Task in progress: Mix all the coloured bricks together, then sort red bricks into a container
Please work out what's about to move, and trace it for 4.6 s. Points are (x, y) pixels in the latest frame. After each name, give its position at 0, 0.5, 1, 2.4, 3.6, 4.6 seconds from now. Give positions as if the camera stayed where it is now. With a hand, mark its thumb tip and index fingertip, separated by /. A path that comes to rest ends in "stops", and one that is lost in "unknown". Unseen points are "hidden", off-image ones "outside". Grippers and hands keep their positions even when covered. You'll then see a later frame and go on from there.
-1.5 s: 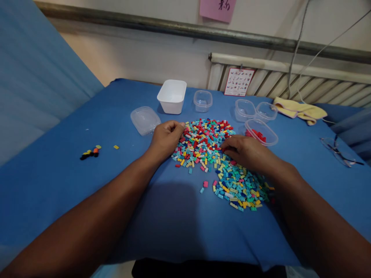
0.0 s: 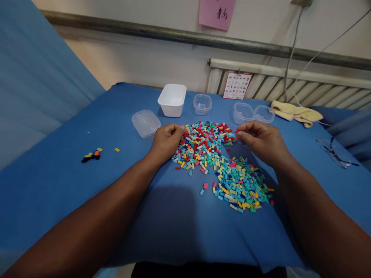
red brick: (237, 133) (263, 127) hidden hidden hidden hidden
right hand: (237, 134)/(237, 132) (265, 125)/(263, 122) (258, 126)/(254, 124) (224, 143)/(222, 132) (229, 150)/(227, 152) (225, 153)/(219, 149)

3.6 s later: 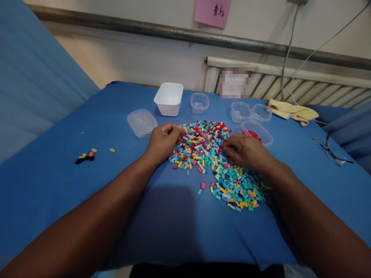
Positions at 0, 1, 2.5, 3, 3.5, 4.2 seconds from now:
red brick: hidden hidden (212, 148) (215, 147) (225, 140) hidden
right hand: (226, 149)/(224, 152) (223, 152)/(216, 149) (216, 152)/(211, 149) (222, 150)/(217, 148) (225, 139)/(226, 137) (215, 152)/(207, 150)

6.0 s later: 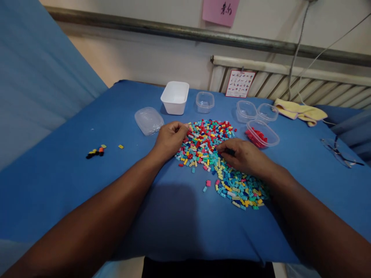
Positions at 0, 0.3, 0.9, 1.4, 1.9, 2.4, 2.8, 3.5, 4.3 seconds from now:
right hand: (223, 155)/(217, 153) (225, 156)/(218, 155) (253, 129)/(249, 126) (222, 157)/(220, 159) (219, 163)/(217, 163) (213, 170)/(204, 167) (221, 164)/(217, 167) (224, 155)/(218, 154) (227, 151)/(221, 148)

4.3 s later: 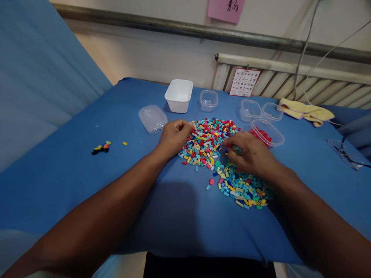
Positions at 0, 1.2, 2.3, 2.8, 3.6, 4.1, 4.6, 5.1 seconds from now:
red brick: hidden (206, 160) (202, 158) (202, 159) (239, 131) hidden hidden hidden
red brick: (184, 163) (184, 163) (184, 163) (184, 163) (184, 163) (186, 168) (189, 173) hidden
right hand: (231, 149)/(224, 147) (218, 162)/(208, 162) (209, 162)/(201, 160) (213, 164)/(202, 163) (242, 134)/(239, 133) (186, 177)/(182, 176) (197, 171)/(193, 174) (263, 128)/(257, 127)

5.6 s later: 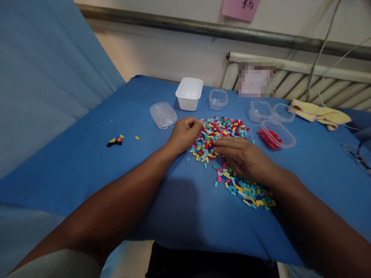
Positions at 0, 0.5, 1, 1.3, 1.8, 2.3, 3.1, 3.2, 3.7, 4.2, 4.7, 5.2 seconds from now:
right hand: (224, 156)/(210, 153) (232, 155)/(222, 155) (233, 157)/(229, 159) (226, 161)/(216, 159) (225, 172)/(220, 175) (233, 158)/(226, 156) (229, 154)/(225, 153) (227, 155)/(223, 156) (232, 156)/(224, 154) (278, 128)/(274, 125) (222, 154)/(216, 155) (227, 153)/(223, 154)

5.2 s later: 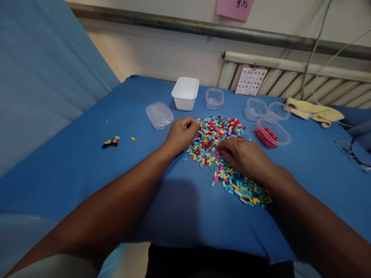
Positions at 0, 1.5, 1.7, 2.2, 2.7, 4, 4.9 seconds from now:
left hand: (200, 122)/(196, 132) (200, 121)/(196, 132) (200, 122)/(196, 131) (200, 121)/(197, 130) (200, 121)/(196, 131) (210, 158)/(206, 159) (221, 162)/(218, 163)
right hand: (224, 152)/(220, 153) (229, 148)/(226, 150) (226, 149)/(224, 150) (229, 150)/(224, 150) (272, 131)/(272, 126) (239, 154)/(233, 155) (242, 160)/(235, 156)

